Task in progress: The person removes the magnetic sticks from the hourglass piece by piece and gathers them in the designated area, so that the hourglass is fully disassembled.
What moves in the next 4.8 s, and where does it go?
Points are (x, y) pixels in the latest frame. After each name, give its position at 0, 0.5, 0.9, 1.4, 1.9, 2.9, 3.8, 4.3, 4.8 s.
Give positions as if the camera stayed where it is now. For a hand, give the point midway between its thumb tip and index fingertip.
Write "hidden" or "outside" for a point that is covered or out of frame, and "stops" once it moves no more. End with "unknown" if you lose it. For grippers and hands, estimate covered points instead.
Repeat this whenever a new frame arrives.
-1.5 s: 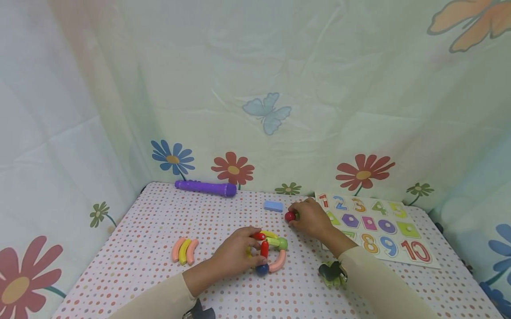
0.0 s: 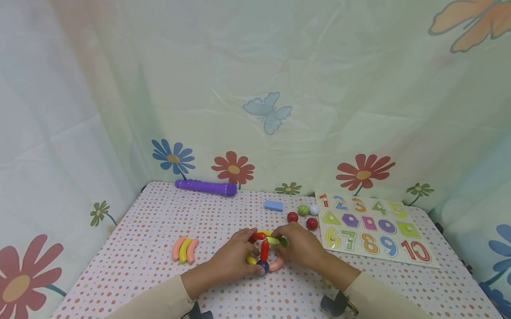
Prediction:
light green straight magnetic stick: (273, 240) (274, 238) (276, 235) (293, 225) (322, 235) (350, 270) stops
right hand: (285, 245) (287, 243) (287, 239) (302, 224) (329, 236) (357, 273) (339, 259) (303, 252) (280, 251)

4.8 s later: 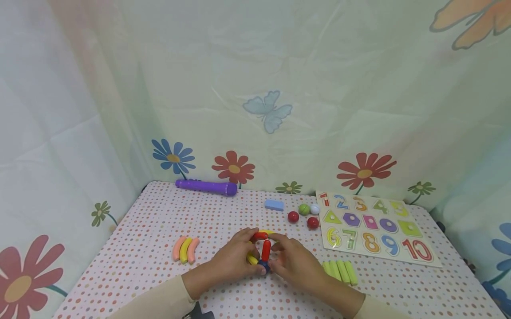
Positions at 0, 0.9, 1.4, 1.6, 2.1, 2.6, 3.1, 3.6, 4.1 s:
red straight magnetic stick: (266, 251) (266, 250) (272, 246) (283, 246) (306, 256) (319, 271) (322, 273) (322, 277) (322, 277)
left hand: (273, 268) (273, 269) (273, 268) (273, 268) (273, 268) (274, 267) (273, 267) (273, 266) (265, 244)
right hand: (280, 250) (276, 250) (282, 247) (291, 247) (314, 259) (325, 275) (329, 278) (312, 251) (289, 239)

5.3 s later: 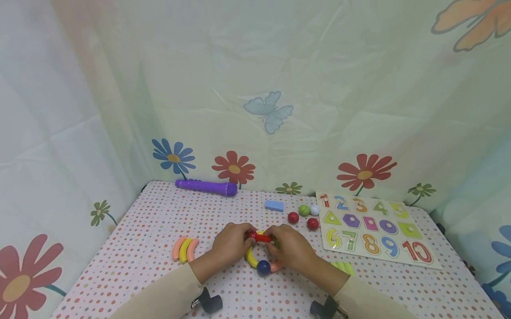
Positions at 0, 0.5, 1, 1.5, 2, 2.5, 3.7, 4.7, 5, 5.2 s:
red straight magnetic stick: (263, 237) (277, 237) (310, 238) (346, 249) (366, 261) (361, 274) stops
right hand: (277, 243) (291, 241) (326, 242) (362, 253) (381, 267) (373, 282) (306, 250) unknown

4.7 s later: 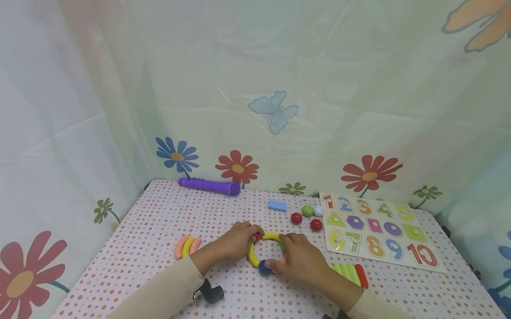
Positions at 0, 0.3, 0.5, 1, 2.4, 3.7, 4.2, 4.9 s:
red magnetic ball: (256, 237) (256, 237) (253, 238) (250, 240) (249, 211) (254, 210) stops
left hand: (271, 238) (270, 238) (268, 239) (265, 239) (260, 211) (263, 255) (266, 262) (269, 260)

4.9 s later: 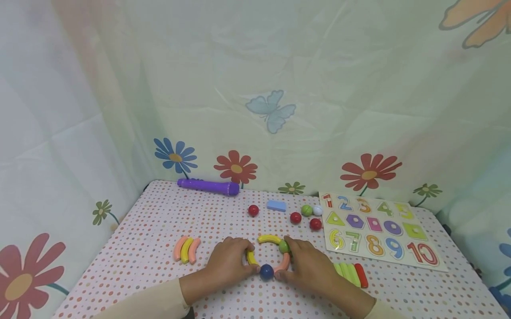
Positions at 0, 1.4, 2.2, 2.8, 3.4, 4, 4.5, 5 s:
yellow curved magnetic stick: (252, 259) (238, 255) (205, 252) (200, 252) stops
yellow curved magnetic stick: (269, 238) (269, 238) (269, 238) (269, 238) (269, 239) (251, 260) (250, 262) (251, 264)
left hand: (268, 260) (255, 254) (222, 251) (216, 252) (233, 252) (258, 262) (266, 265) (267, 269)

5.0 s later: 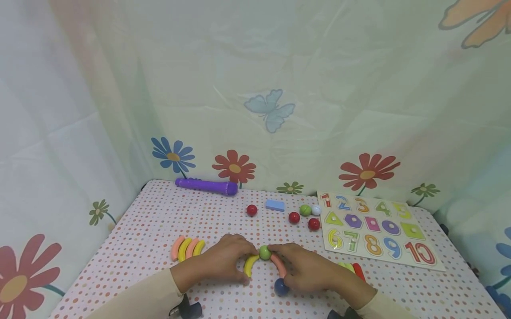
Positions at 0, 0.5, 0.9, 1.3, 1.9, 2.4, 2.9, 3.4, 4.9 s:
yellow curved magnetic stick: (249, 264) (247, 264) (244, 266) (229, 256) (211, 253) (205, 254) (204, 255) hidden (203, 255)
left hand: (266, 269) (263, 269) (261, 270) (246, 258) (228, 256) (222, 256) (222, 259) (242, 259) (277, 287)

